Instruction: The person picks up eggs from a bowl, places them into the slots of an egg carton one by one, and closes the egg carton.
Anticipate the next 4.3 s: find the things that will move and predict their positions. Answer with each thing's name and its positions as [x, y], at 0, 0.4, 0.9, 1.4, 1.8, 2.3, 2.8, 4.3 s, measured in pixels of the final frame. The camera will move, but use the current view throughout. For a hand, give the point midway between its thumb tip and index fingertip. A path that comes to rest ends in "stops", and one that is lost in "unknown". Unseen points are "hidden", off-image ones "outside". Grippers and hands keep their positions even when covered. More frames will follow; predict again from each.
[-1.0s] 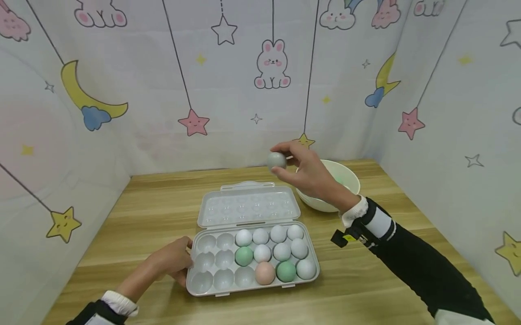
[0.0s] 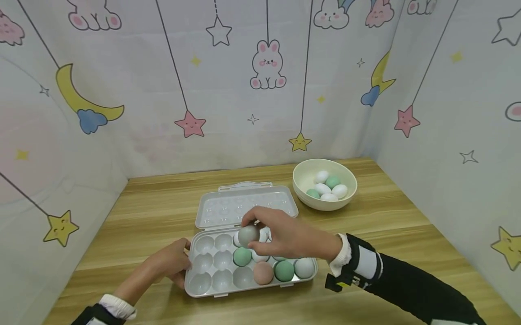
grey egg: [248, 236] [244, 262] [242, 278] stops
right hand: [242, 235] [236, 263] [237, 276] [236, 278] [235, 276] [255, 215] [290, 165] [309, 176]

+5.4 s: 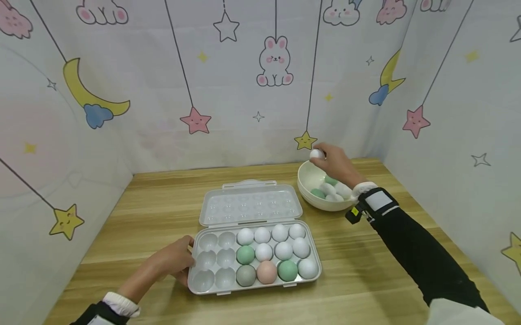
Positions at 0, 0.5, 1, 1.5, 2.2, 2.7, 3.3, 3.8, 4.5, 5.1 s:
white egg: [317, 155] [297, 148] [265, 162] [235, 201] [229, 229] [228, 237] stops
right hand: [307, 155] [288, 148] [257, 163] [228, 202] [221, 229] [220, 236] [220, 235] [226, 222] [274, 171] [316, 161]

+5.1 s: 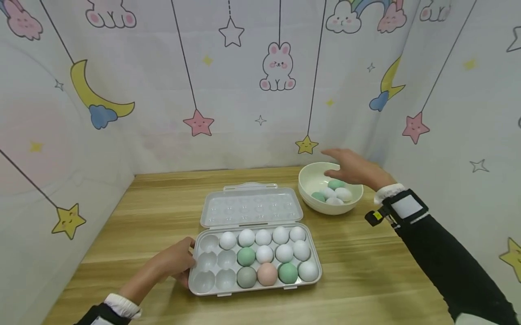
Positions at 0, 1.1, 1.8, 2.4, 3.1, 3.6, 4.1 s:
green egg: [335, 184] hidden [332, 185] [332, 160] [305, 149] [269, 183] [241, 230]
right hand: [317, 164] [323, 185] [324, 183] [322, 159] [296, 151] [260, 183] [234, 230]

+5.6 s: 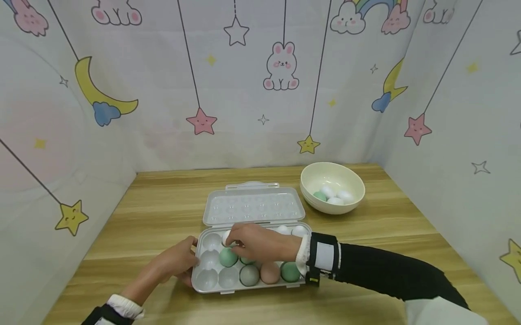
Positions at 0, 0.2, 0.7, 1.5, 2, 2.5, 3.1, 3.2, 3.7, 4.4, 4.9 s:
white egg: [328, 191] [328, 191] [328, 191] [328, 191] [328, 191] [327, 190] [325, 189] [325, 189] [331, 174] [330, 159] [306, 167]
right hand: [226, 246] [233, 236] [263, 198] [321, 160] [325, 169] [317, 186] [315, 188] [316, 188] [321, 172] [320, 159] [297, 166]

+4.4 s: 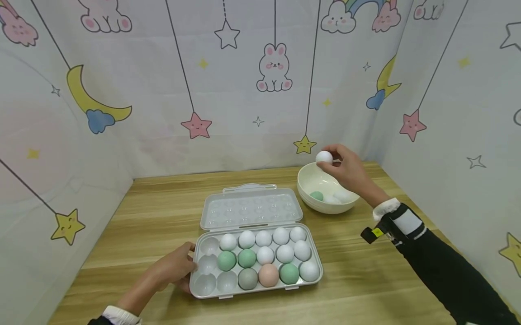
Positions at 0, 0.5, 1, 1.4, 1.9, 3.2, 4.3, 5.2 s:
white egg: [324, 159] [299, 167] [268, 201] [241, 249] [227, 281] stops
right hand: [315, 159] [291, 166] [260, 202] [234, 250] [221, 280] [220, 279] [312, 179] [329, 189]

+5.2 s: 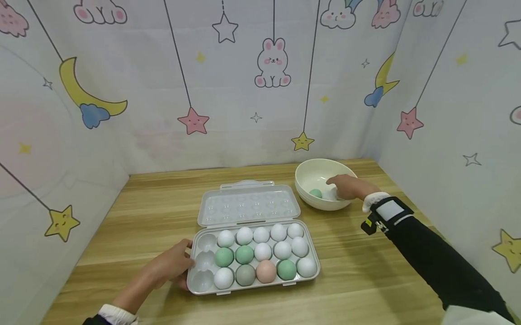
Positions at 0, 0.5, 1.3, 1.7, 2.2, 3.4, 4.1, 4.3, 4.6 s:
white egg: [337, 192] [335, 192] [333, 187] [325, 169] [287, 171] [206, 238] [205, 242] stops
right hand: [326, 186] [327, 190] [327, 184] [317, 171] [280, 171] [201, 236] [204, 237] [204, 236] [204, 232]

